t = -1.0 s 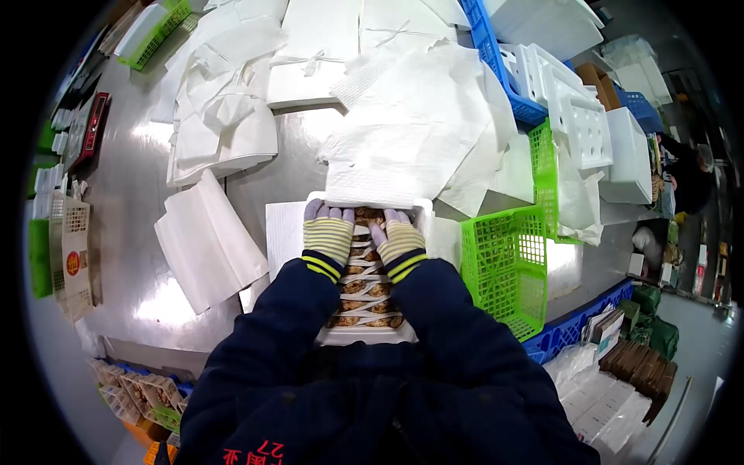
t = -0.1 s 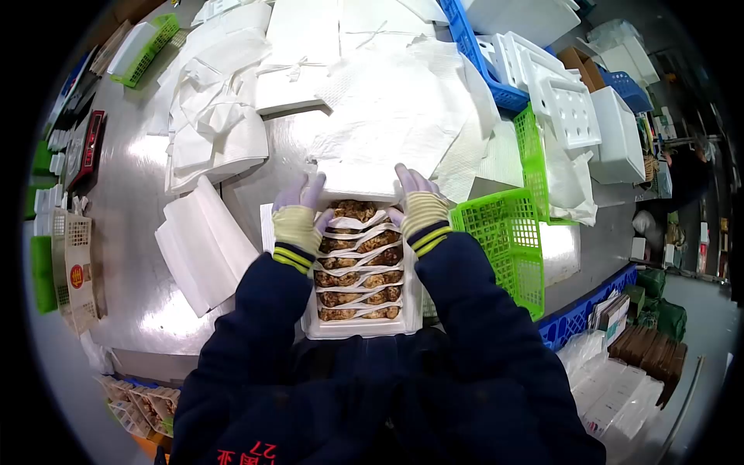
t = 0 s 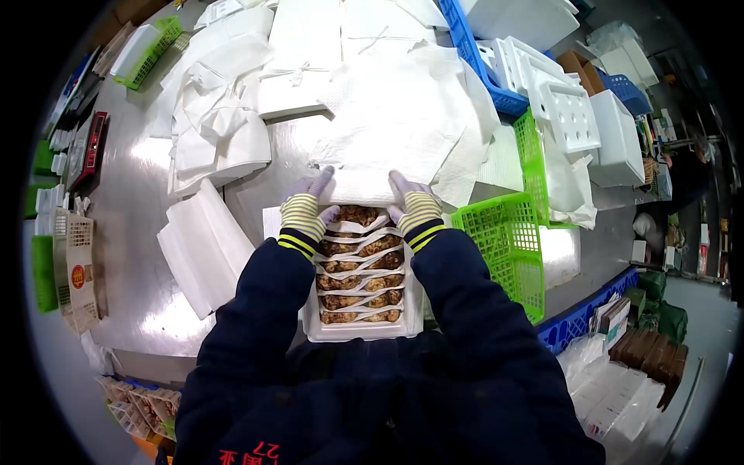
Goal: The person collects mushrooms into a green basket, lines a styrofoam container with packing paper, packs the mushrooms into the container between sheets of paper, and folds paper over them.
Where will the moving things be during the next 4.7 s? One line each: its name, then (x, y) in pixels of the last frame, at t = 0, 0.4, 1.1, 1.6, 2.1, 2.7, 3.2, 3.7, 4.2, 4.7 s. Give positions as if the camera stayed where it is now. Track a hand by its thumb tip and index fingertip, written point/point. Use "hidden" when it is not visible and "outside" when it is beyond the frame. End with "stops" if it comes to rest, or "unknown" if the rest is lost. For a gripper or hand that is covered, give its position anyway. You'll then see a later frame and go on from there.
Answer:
white lining paper sheet: (440, 234) (440, 234) (440, 234) (440, 234) (440, 234) (440, 234) (438, 234) (322, 273) (378, 237) hidden
white lining paper sheet: (271, 226) (271, 226) (271, 226) (271, 226) (271, 226) (271, 226) (271, 226) (258, 268) (309, 275) (367, 268)
left hand: (334, 209)/(330, 170) (326, 217)/(319, 213) (358, 227)/(357, 207) (350, 219)/(354, 204) (327, 227)/(340, 203) (335, 307)/(338, 284) (280, 300)/(264, 287) (272, 304)/(269, 300) (337, 327)/(331, 319) (366, 271)/(366, 241)
right hand: (390, 208)/(393, 180) (388, 214)/(397, 210) (387, 217)/(392, 204) (366, 226)/(370, 211) (407, 231)/(411, 205) (418, 280)/(425, 271) (426, 280)/(441, 254) (317, 332)/(301, 313) (340, 265)/(334, 233) (401, 324)/(421, 293)

